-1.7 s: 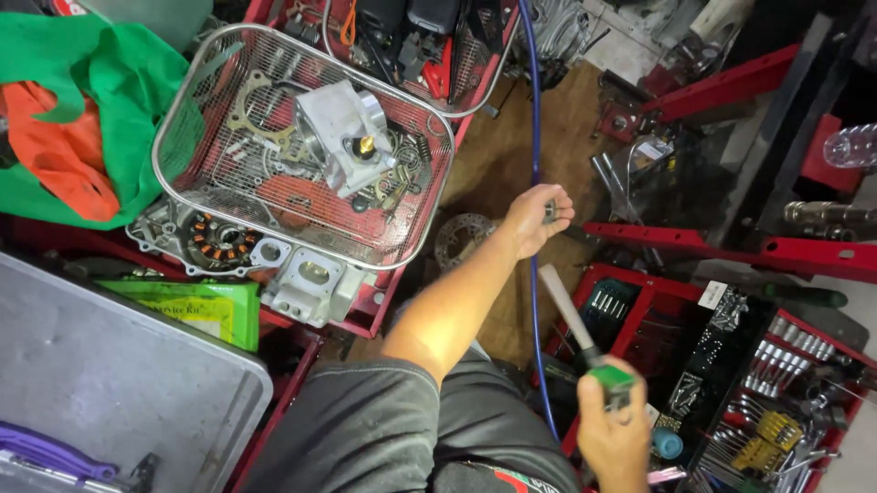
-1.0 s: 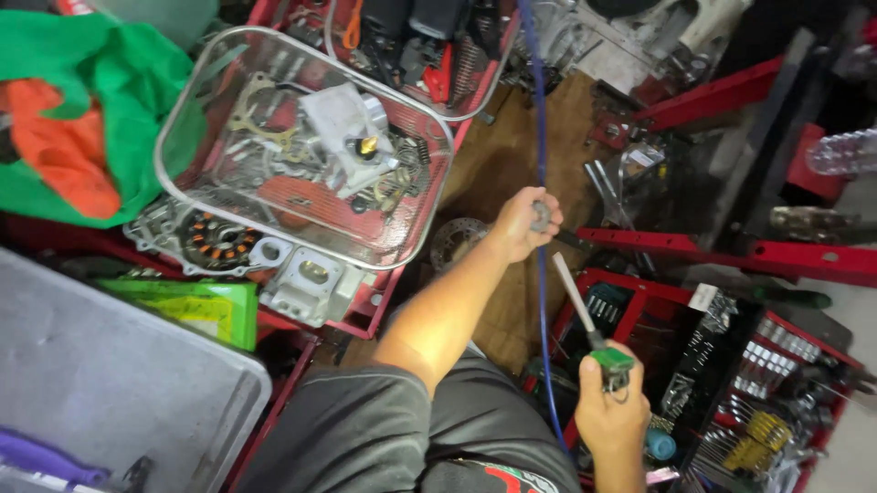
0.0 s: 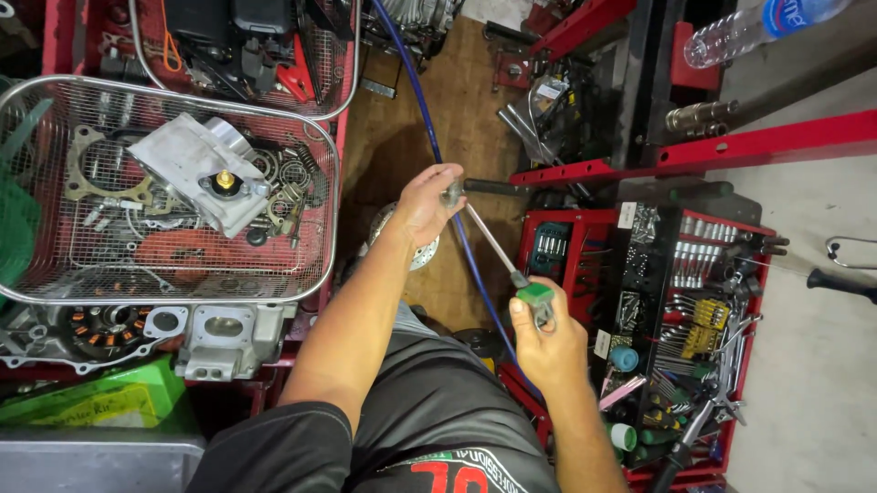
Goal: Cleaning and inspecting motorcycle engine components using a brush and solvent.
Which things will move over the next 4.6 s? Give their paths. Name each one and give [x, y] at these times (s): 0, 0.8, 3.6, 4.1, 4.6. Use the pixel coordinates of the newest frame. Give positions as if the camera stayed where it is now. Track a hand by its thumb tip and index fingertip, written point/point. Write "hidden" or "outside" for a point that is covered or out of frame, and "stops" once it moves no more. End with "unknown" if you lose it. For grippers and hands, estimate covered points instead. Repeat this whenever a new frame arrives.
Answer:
small steel gear: [452, 193] [441, 201] outside hidden hidden
green air blow gun with long nozzle: [530, 290] [503, 284] hidden hidden hidden
left hand: [451, 172]/[457, 167] [428, 179]/[445, 176] outside outside outside
right hand: [513, 305]/[528, 282] [494, 294]/[507, 273] unknown

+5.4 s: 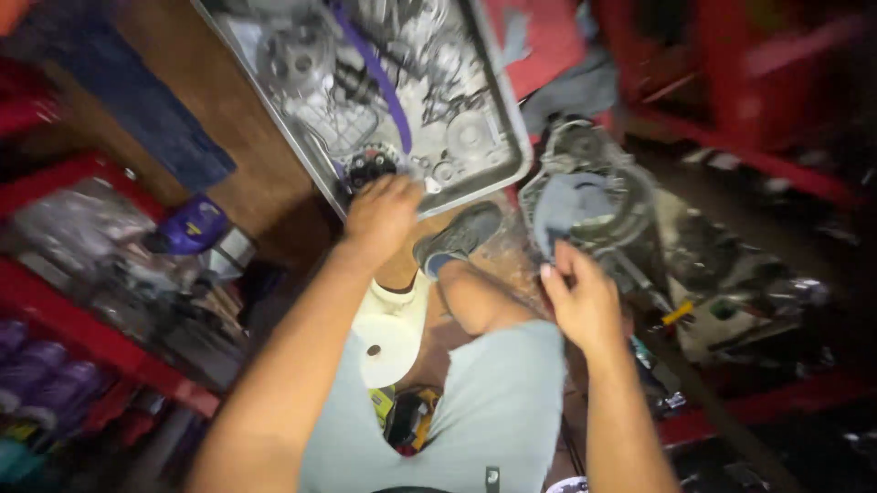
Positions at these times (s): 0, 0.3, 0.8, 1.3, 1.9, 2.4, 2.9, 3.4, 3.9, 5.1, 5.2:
steel helical gear: hidden hidden [429, 162] [461, 178] [466, 189] [461, 182] [467, 180] [467, 180] [470, 186] [461, 166] [463, 168]
left hand: [413, 213]/[415, 196] [428, 190]/[439, 146] [414, 180]/[436, 143] [440, 180]/[467, 162] [441, 187]/[472, 175] [437, 182]/[467, 171] [445, 181]/[473, 168] [445, 178]/[474, 168] [452, 182]/[472, 179] stops
right hand: [545, 274]/[559, 257] [512, 158]/[526, 130] [509, 145]/[517, 110] [490, 190]/[490, 167] [488, 203]/[493, 180] [481, 199]/[489, 172] [486, 193]/[493, 173] [485, 193]/[493, 173] [480, 198]/[490, 166] [463, 185]/[475, 143] [470, 184]/[482, 146]

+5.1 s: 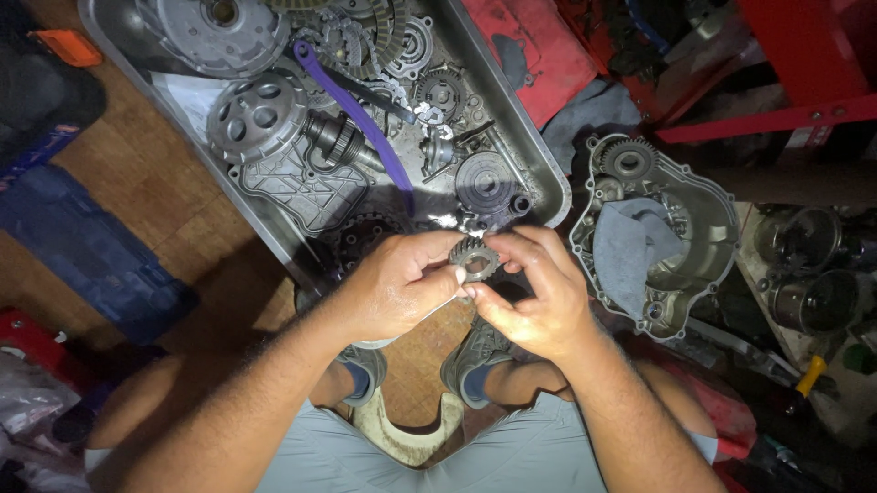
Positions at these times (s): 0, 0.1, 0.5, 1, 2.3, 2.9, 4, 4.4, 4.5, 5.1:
steel helical gear: [474, 259] [476, 259] [478, 258] [485, 261] [488, 260] [482, 258] [488, 273] [494, 268] stops
left hand: [453, 281]/[475, 266] [458, 282]/[478, 270] [468, 286]/[480, 278] [473, 288]/[492, 255] [473, 276]/[485, 248] [464, 262]/[477, 238] [471, 271]/[485, 241] [480, 276]/[492, 240] [482, 274]/[493, 240] [476, 264]/[494, 235]
right hand: [476, 281]/[491, 236] [484, 278]/[499, 233] [487, 269]/[495, 244] [496, 272]/[501, 240] [498, 278]/[511, 244] [499, 263]/[499, 243] [488, 302]/[506, 256] [495, 295]/[517, 250] [492, 294]/[517, 250] [498, 289]/[523, 244]

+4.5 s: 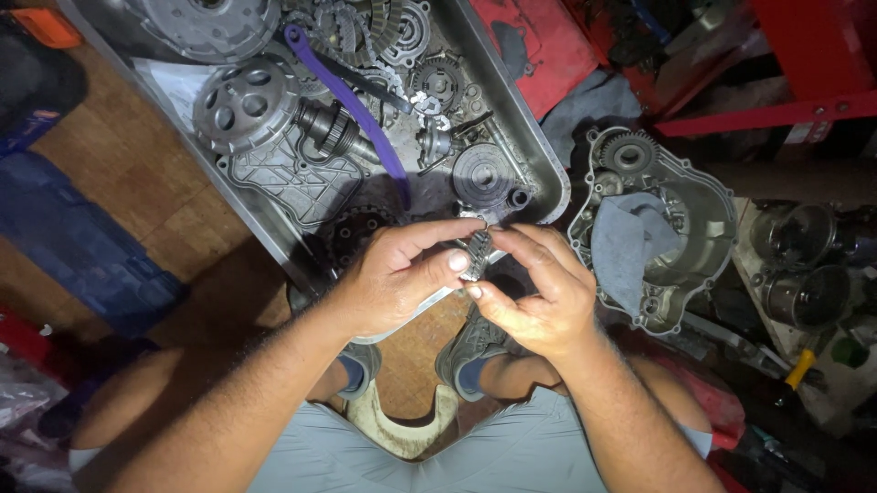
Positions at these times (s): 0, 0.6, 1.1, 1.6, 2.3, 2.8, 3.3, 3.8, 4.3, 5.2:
steel helical gear: [476, 255] [478, 251] [478, 246] [484, 235] [470, 230] [461, 225] [467, 224] [464, 228] [459, 227] [469, 204]
left hand: [463, 262]/[476, 229] [457, 252]/[476, 223] [460, 245]/[477, 218] [463, 246]/[481, 207] [453, 240]/[470, 201] [442, 236]/[461, 200] [449, 234]/[465, 198] [448, 233]/[466, 204] [446, 245]/[462, 202] [456, 233]/[468, 175]
right hand: [473, 280]/[495, 234] [478, 274]/[500, 227] [478, 272]/[495, 225] [481, 262]/[503, 214] [469, 255]/[487, 211] [460, 250]/[476, 204] [464, 249]/[481, 203] [461, 252]/[476, 206] [454, 252]/[471, 206] [471, 229]/[485, 181]

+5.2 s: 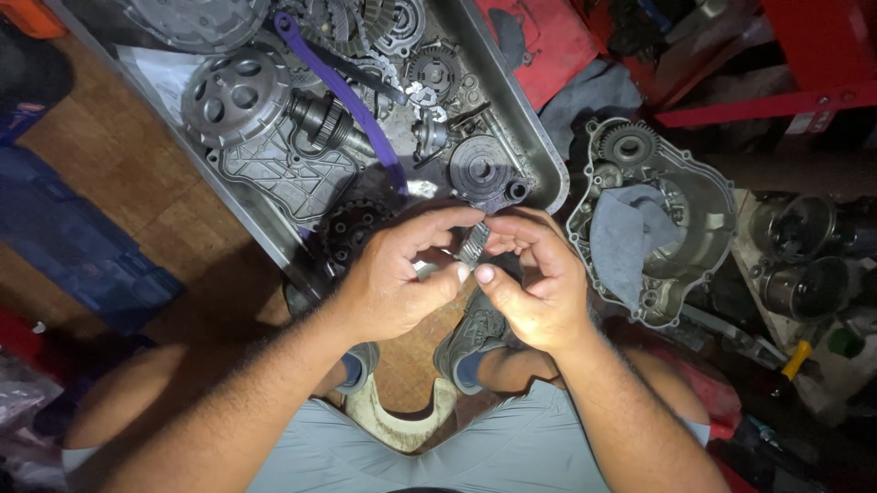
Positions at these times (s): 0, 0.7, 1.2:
left hand: [458, 273]/[473, 213] [447, 276]/[479, 229] [443, 285]/[472, 227]
right hand: [475, 270]/[491, 220] [483, 276]/[493, 235] [468, 285]/[489, 241]

